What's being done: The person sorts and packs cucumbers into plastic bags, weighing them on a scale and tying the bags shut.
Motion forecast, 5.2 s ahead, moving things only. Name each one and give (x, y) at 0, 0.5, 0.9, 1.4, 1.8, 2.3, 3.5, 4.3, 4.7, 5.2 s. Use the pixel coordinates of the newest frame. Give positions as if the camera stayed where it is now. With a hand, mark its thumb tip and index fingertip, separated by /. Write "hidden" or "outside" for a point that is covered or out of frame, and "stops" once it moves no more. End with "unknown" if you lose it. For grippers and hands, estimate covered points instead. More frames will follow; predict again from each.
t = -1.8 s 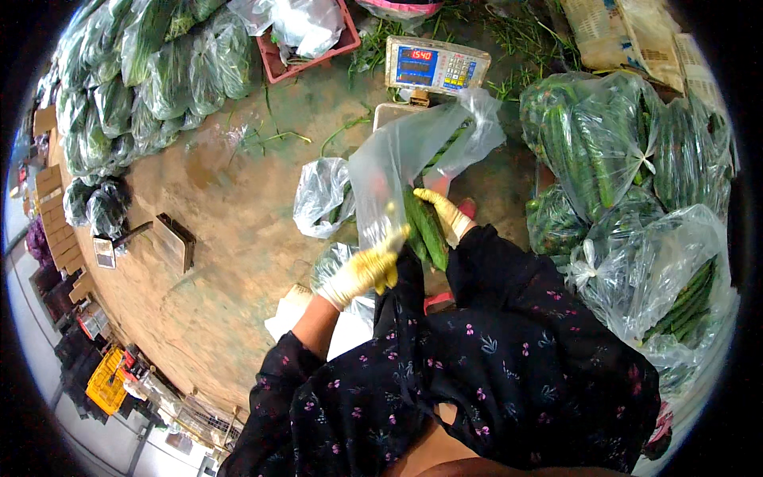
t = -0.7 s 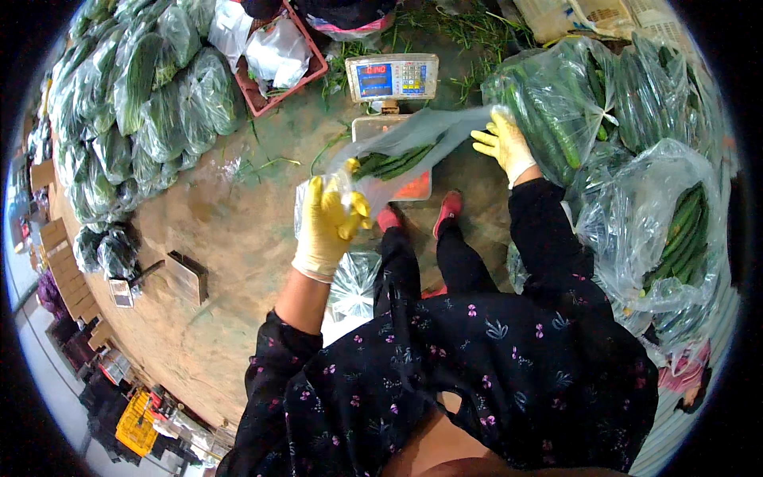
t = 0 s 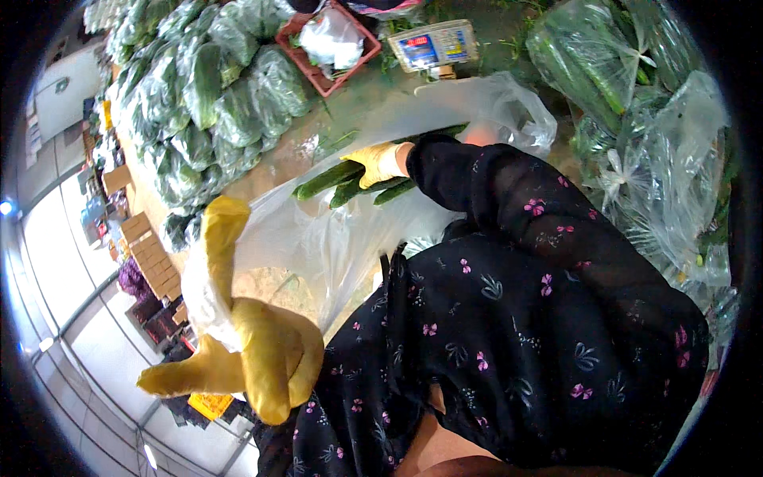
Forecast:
clear plastic packing bag: (381, 179) (297, 294) (407, 250) (518, 152) (504, 129) (496, 126) (493, 125) (485, 129) (473, 134) (455, 125)
single cucumber: hidden hidden (406, 139) (624, 234) (632, 312) (650, 293) (650, 293) hidden hidden hidden
bunch of cucumbers: hidden hidden hidden hidden hidden hidden (719, 188) hidden (628, 140) (474, 177)
left hand: (143, 381)/(235, 197) (132, 466)/(162, 263) (131, 338)/(264, 165) (401, 117)/(412, 68) (388, 82)/(424, 94) (398, 104)/(419, 114) (391, 125)/(412, 128) (385, 137)/(411, 132) (392, 149)/(418, 140) (409, 150)/(428, 144)
right hand: (367, 184)/(342, 157) (386, 179)/(365, 157) (430, 153)/(408, 129) (637, 264)/(616, 237) (631, 317)/(630, 305) (706, 262)/(708, 248) unknown

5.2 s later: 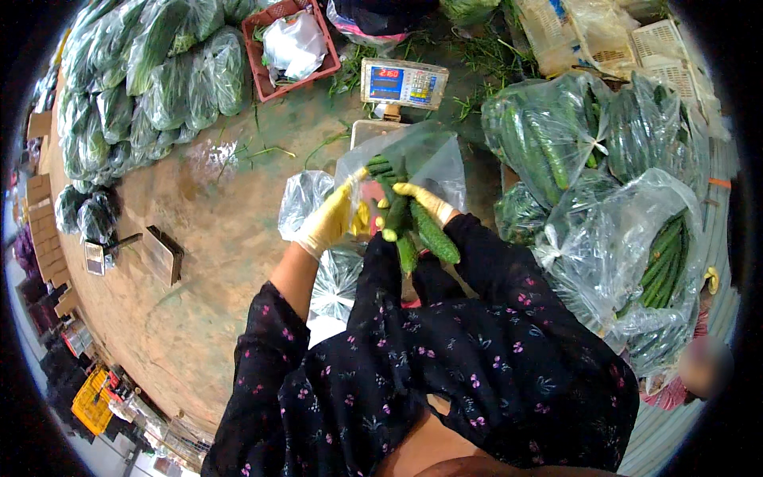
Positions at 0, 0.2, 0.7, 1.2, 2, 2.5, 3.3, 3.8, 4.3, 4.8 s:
clear plastic packing bag: (405, 167) (390, 162) (376, 165) (384, 152) (408, 169) (418, 173) (417, 169) (404, 165) (410, 166) (409, 169)
bunch of cucumbers: (411, 224) (401, 219) (395, 186) (389, 158) (389, 158) (389, 158) hidden hidden hidden hidden
bunch of cucumbers: hidden hidden hidden hidden (688, 278) (648, 248) (652, 245) (652, 247) (690, 299) (667, 264)
left hand: (351, 181)/(368, 179) (367, 237)/(374, 205) (378, 261)/(386, 221) (310, 194)/(336, 178) (320, 185)/(339, 188) (329, 191)/(340, 182) (324, 179)/(344, 181) (314, 182)/(326, 180) (321, 174)/(339, 177) (318, 175)/(340, 178)
right hand: (399, 185)/(386, 198) (375, 189)/(373, 203) (395, 136)/(395, 139) (419, 134)/(414, 135) (682, 188)/(686, 175) (655, 228)/(668, 233) (657, 214)/(674, 209) (647, 221)/(652, 214) (707, 289)/(715, 288) (703, 286)/(700, 281)

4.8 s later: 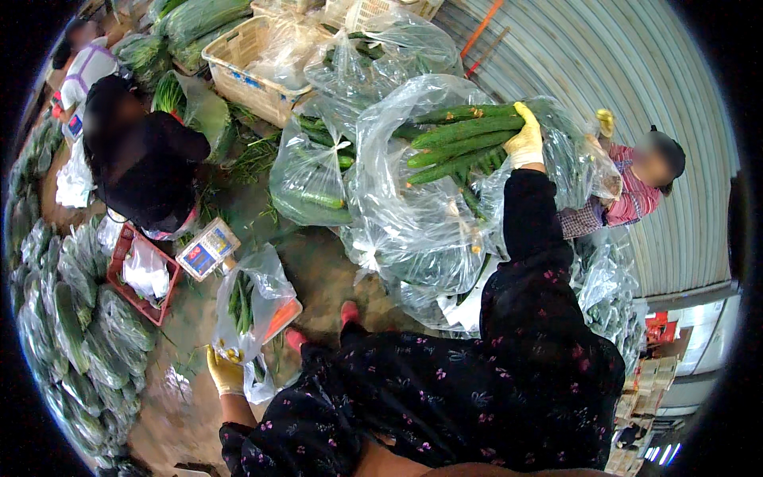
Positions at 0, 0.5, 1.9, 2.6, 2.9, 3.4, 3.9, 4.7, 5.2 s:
clear plastic packing bag: (250, 301) (245, 302) (241, 297) (223, 305) (221, 300) (236, 295) (260, 298) (264, 297) (267, 298)
bunch of cucumbers: (463, 141) (332, 174) (248, 311) stops
single cucumber: hidden hidden hidden hidden hidden (275, 283) (410, 338) hidden hidden
left hand: (207, 350)/(220, 341) (211, 351)/(221, 341) (203, 361)/(214, 332) (207, 374)/(216, 338) (201, 374)/(223, 334) (199, 360)/(208, 335) (199, 348)/(211, 332) (201, 341)/(211, 335) (205, 347)/(213, 343)
right hand: (517, 99)/(512, 101) (383, 103)/(381, 108) (257, 262)/(268, 257) (276, 286)/(271, 283) (262, 259)/(261, 253) (281, 283)/(285, 281) (415, 360)/(402, 346) (483, 251)/(480, 250) (460, 168)/(463, 162)

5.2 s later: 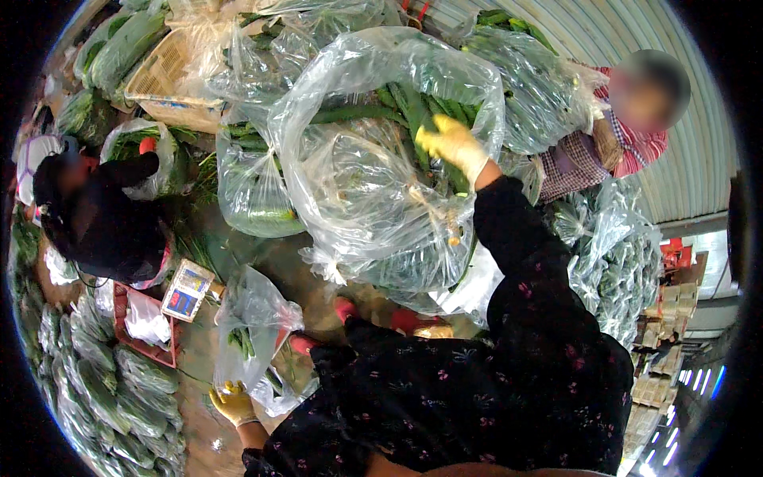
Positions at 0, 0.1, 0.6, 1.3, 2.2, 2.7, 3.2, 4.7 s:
clear plastic packing bag: (253, 324) (251, 323) (253, 327) (227, 351) (241, 309) stops
single cucumber: hidden (438, 102) (451, 204) (215, 341) hidden hidden hidden hidden
bunch of cucumbers: hidden hidden hidden hidden (398, 127) (433, 107) (428, 118) (439, 149)
left hand: (209, 390)/(216, 382) (210, 392)/(216, 384) (229, 391)/(237, 382) (150, 439)/(163, 384) (195, 373)/(204, 366) (207, 376)/(217, 374) stops
right hand: (417, 138)/(422, 127) (416, 115)/(428, 104) (439, 162)/(420, 163) (232, 364)/(216, 359) (255, 272)/(249, 266) (415, 134)/(431, 97) (394, 107)/(417, 86) (423, 123)/(423, 130)

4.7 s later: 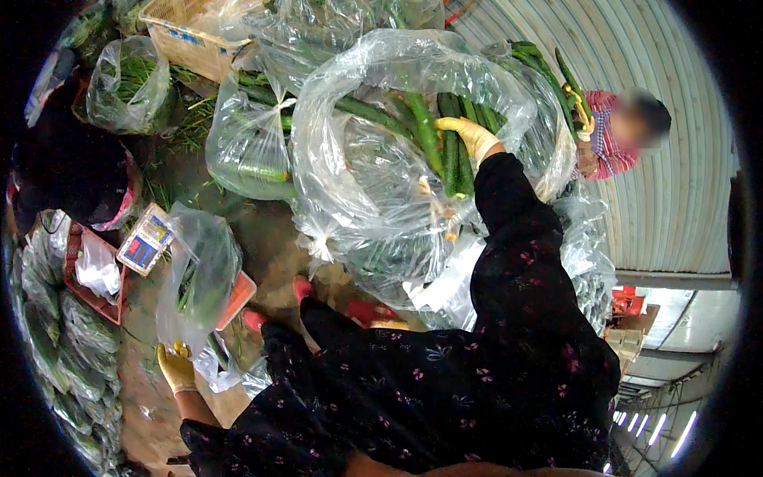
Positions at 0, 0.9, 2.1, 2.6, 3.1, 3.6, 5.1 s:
clear plastic packing bag: (198, 277) (180, 304) (179, 289) (197, 267) stops
large clear bag of cucumbers: (405, 149) (405, 149) (405, 149) (405, 149) (405, 149) (405, 149) (406, 121)
bunch of cucumbers: (451, 145) (207, 244) (192, 279) (192, 279) hidden hidden hidden
bunch of cucumbers: hidden hidden (427, 129) (427, 129) (403, 119) (473, 156) (340, 163)
left hand: (160, 347)/(167, 339) (168, 352)/(178, 338) (143, 333)/(150, 324) (146, 346)/(148, 341) (347, 156)/(345, 126) (377, 112)/(372, 98) (337, 136)/(340, 127)
right hand: (439, 119)/(435, 125) (224, 204)/(203, 177) (202, 255)/(202, 228) (384, 210)/(379, 193) (415, 153)/(420, 119) (483, 180)/(464, 156) (494, 92)/(504, 77)

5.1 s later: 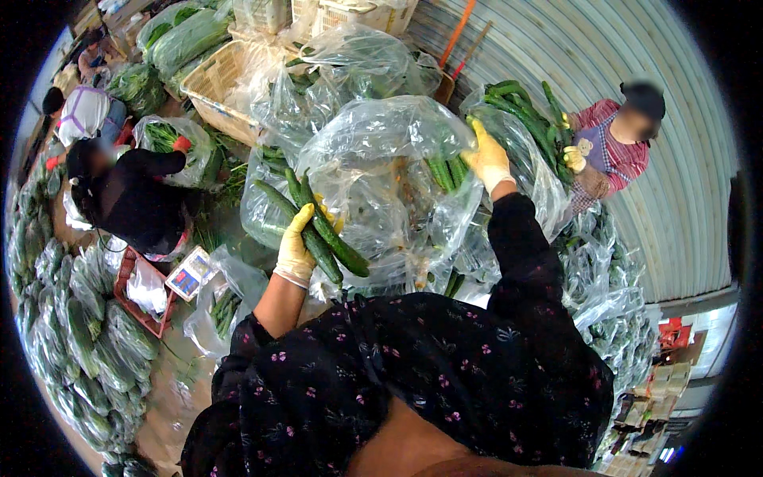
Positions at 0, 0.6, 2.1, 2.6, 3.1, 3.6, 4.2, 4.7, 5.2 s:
large clear bag of cucumbers: (387, 185) (385, 185) (371, 206) stops
bunch of cucumbers: (315, 227) (315, 231) (228, 329) (223, 336) (218, 329) (212, 345) (205, 380) (200, 340) (217, 334)
bunch of cucumbers: hidden (421, 166) hidden hidden (422, 176) (422, 154) (218, 284) (218, 304) (215, 306)
left hand: (307, 207)/(315, 199) (311, 208)/(318, 206) (212, 319)/(217, 306) (204, 332)/(208, 315) (201, 323)/(206, 307) (194, 341)/(200, 326) (204, 372)/(206, 369) (200, 335)/(206, 331) (198, 327)/(208, 319)
right hand: (460, 145)/(470, 127) (461, 105)/(460, 98) unknown

